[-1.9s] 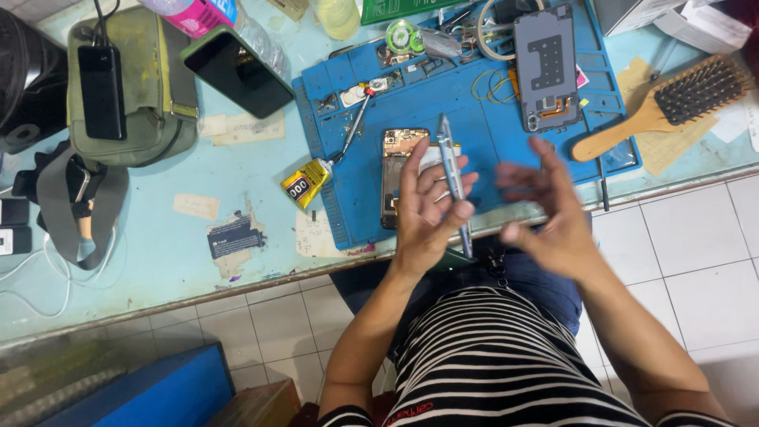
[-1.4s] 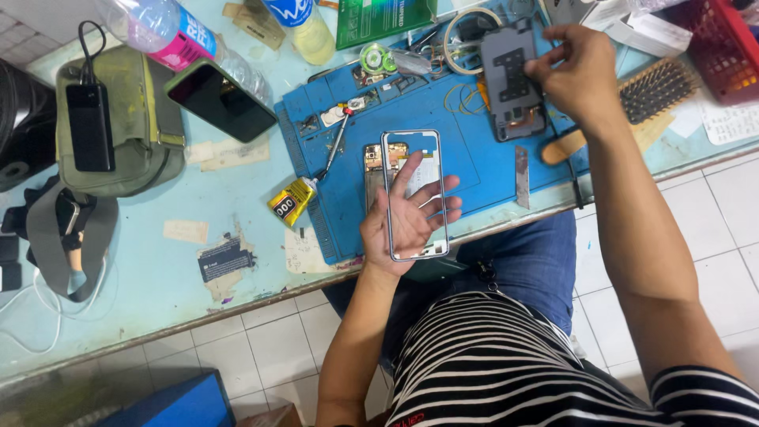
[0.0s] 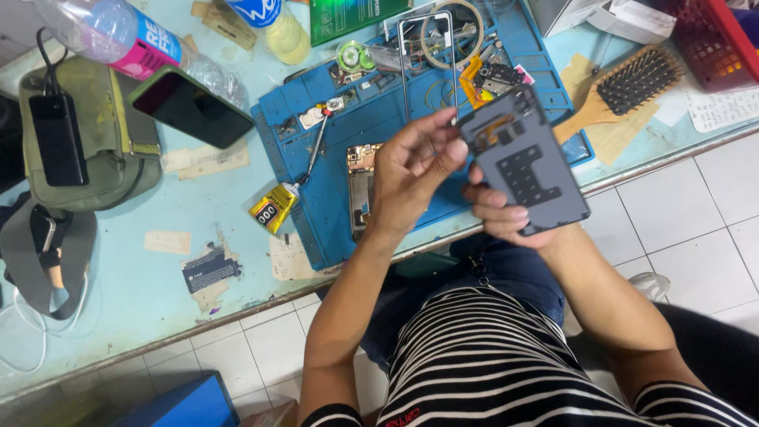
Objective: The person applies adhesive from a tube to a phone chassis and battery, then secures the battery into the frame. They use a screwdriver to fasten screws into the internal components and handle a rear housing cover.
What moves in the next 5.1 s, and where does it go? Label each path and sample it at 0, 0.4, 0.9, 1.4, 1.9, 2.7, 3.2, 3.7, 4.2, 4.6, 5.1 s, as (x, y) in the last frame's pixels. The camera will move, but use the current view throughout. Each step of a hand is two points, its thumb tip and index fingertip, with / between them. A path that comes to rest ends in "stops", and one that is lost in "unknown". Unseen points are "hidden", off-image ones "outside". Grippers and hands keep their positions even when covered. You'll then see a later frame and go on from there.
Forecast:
gray phone back cover: (524, 163) (468, 179) (492, 200) (470, 216) (503, 229) (479, 215) (487, 207) (536, 245) (516, 234) (505, 191) (447, 171)
left hand: (456, 153)/(452, 118) (414, 173)/(408, 155) (451, 237)/(450, 228) (488, 230)/(487, 229) (503, 245)/(493, 250) (486, 229)/(481, 241) (494, 225)/(504, 211) (541, 269)/(548, 241) (524, 246)/(535, 224) (513, 208)/(520, 188) (463, 176)/(474, 156)
right hand: (526, 146)/(482, 180) (530, 177)/(495, 178) (516, 210)/(505, 205) (500, 234)/(495, 228) (509, 246)/(517, 246) (505, 240)/(504, 231) (499, 231)/(503, 229) (533, 275)/(546, 279) (545, 273)/(552, 275) (518, 219)/(523, 222) (517, 216)/(518, 218)

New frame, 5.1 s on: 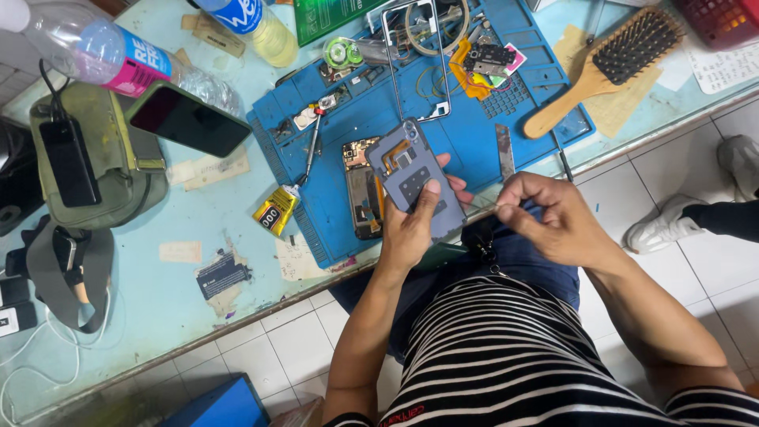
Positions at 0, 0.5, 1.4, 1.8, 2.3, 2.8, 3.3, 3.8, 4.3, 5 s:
gray phone back cover: (416, 181) (389, 212) (424, 246) (392, 251) (401, 246) (418, 234) (413, 229) (429, 225) (424, 217) (371, 225)
flat metal scraper blade: (504, 152) (504, 152) (504, 152) (481, 165) (496, 116) (469, 47) stops
left hand: (436, 181)/(445, 159) (406, 209)/(412, 185) (432, 255)/(432, 235) (410, 255)/(416, 237) (415, 244)/(418, 209) (439, 240)/(445, 224) (432, 232)/(441, 224) (439, 240)/(435, 224) (430, 233)/(427, 206) (332, 224)/(388, 189)
right hand: (500, 210)/(503, 212) (553, 168)/(548, 187) (441, 243)/(450, 240) (471, 201)/(485, 171) (510, 140)/(511, 122) (443, 228)/(446, 228) (450, 211)/(452, 208) (442, 223)/(453, 219) (451, 214)/(457, 215) (481, 223)/(490, 216)

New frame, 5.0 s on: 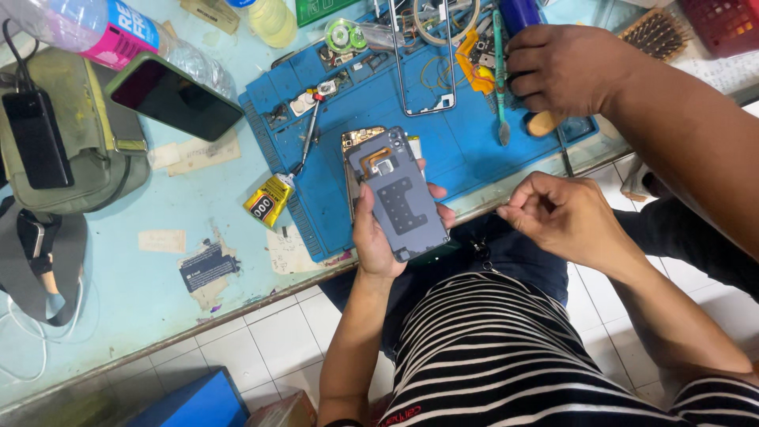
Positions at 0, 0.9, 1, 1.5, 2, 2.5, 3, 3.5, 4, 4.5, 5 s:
gray phone back cover: (398, 196) (403, 169) (402, 163) (419, 133) (421, 136) (418, 132) (420, 134) (263, 93) (240, 88) (253, 85) (253, 89)
blue electric screwdriver tool: (519, 17) (521, 24) (520, 19) (506, 212) (501, 216) (499, 223) (501, 219) (497, 221) (507, 215) stops
left hand: (359, 188)/(421, 162) (373, 153)/(424, 136) (374, 149)/(423, 130) (383, 102)/(453, 110) (387, 100)/(456, 123) (384, 97)/(453, 119) (387, 101)/(456, 123) (296, 96)/(274, 88) (272, 83)/(250, 81) (284, 85)/(268, 78) (286, 85)/(263, 83)
right hand: (507, 213)/(517, 208) (555, 75)/(511, 46) (558, 58)/(512, 43) (506, 231)/(498, 201) (499, 231)/(504, 198) (497, 238)/(501, 205) (507, 231)/(509, 190) (506, 226)/(507, 191) (513, 218)/(516, 185) stops

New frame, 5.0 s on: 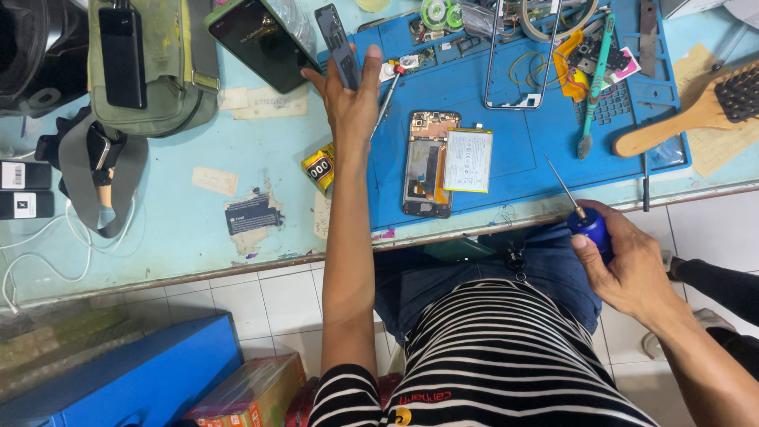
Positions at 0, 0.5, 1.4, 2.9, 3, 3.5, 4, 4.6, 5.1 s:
gray phone back cover: (338, 47) (338, 44) (450, 138) (483, 145) (483, 147) (480, 144) (479, 140) (477, 140) (481, 133)
blue electric screwdriver tool: (589, 231) (579, 237) (567, 244) (570, 253) (569, 253) (566, 259) stops
left hand: (374, 51)/(347, 44) (372, 44)/(345, 36) (406, 111)/(488, 114) (442, 107)/(522, 138) (443, 107)/(522, 139) (440, 106)/(522, 132) (437, 101)/(522, 126) (435, 102)/(522, 125) (441, 94)/(527, 110)
right hand: (574, 236)/(584, 203) (565, 241)/(573, 207) (552, 254)/(558, 217) (556, 268)/(565, 228) (555, 269)/(564, 230) (553, 274)/(559, 234) (550, 277)/(555, 239) (552, 276)/(558, 237) (554, 272)/(564, 233)

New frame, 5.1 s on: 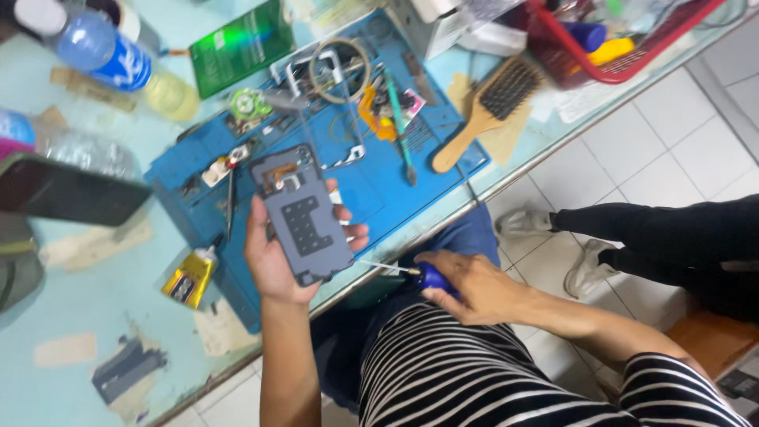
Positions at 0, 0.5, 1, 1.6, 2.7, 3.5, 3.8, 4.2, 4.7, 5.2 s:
blue electric screwdriver tool: (434, 280) (434, 280) (435, 285) (435, 287) (432, 289) (429, 293) (428, 294) (431, 293) (428, 295) (425, 299)
left hand: (249, 199)/(330, 181) (248, 202)/(330, 182) (255, 201)/(331, 185) (252, 212)/(327, 188) (242, 232)/(314, 185) (244, 229)/(317, 196) (243, 229)/(317, 195) (234, 235)/(309, 196) (239, 240)/(315, 206) (245, 237)/(321, 199)
right hand: (428, 293)/(420, 256) (428, 295)/(423, 257) (428, 299)/(421, 265) (428, 299)/(420, 266) (424, 303)/(418, 270) (421, 305)/(416, 275) (421, 307)/(415, 277) (424, 307)/(417, 274) (421, 308)/(415, 277) (418, 312)/(411, 282)

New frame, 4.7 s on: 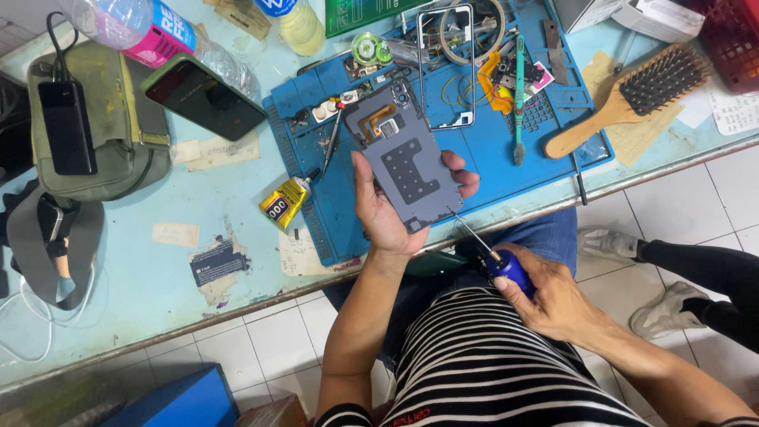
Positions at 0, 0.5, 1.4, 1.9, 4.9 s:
blue electric screwdriver tool: (508, 272) (504, 275) (507, 271) (508, 286) (555, 283)
right hand: (497, 281)/(498, 250) (493, 284)/(493, 253) (496, 280)/(498, 250) (538, 254)/(474, 251) (552, 292)/(538, 255)

